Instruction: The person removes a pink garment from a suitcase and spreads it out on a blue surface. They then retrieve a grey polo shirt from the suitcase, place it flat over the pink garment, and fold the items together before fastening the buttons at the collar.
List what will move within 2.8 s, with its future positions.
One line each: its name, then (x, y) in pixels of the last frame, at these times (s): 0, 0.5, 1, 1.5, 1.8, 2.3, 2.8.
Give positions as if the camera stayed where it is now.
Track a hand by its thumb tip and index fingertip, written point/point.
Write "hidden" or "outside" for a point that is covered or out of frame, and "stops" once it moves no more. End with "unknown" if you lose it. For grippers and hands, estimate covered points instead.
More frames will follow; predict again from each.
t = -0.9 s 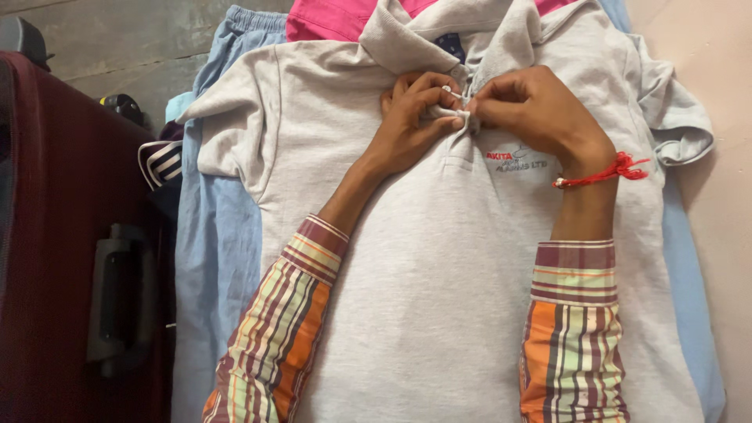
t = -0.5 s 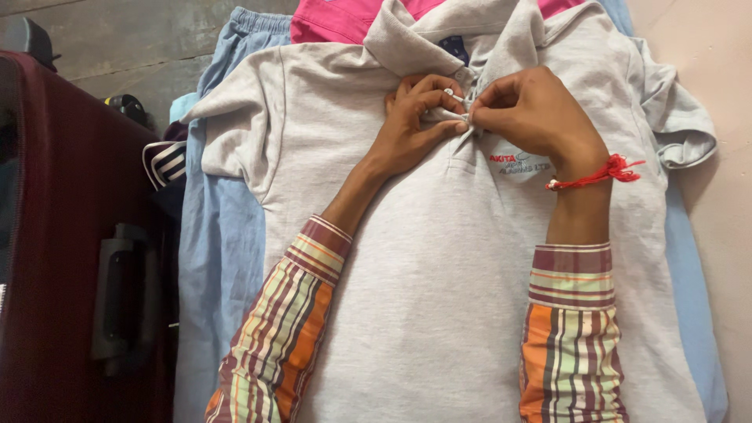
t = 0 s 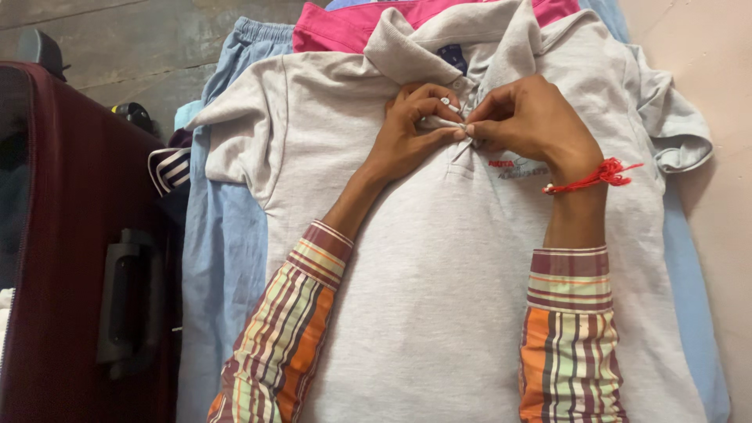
grey polo shirt: (454, 226) (453, 226) (451, 228) (450, 228) (452, 231) (450, 223) (458, 205)
left hand: (466, 138)/(459, 128) (465, 134)/(456, 129) (455, 141)/(451, 133) (454, 124)/(445, 130) (447, 118)/(434, 131) (417, 85)/(418, 114) (378, 68)/(369, 79)
right hand: (469, 129)/(469, 123) (467, 125)/(468, 120) (464, 130)/(465, 128) (466, 119)/(471, 121) (525, 64)/(534, 71) (539, 61)/(582, 29) (566, 42)/(592, 18)

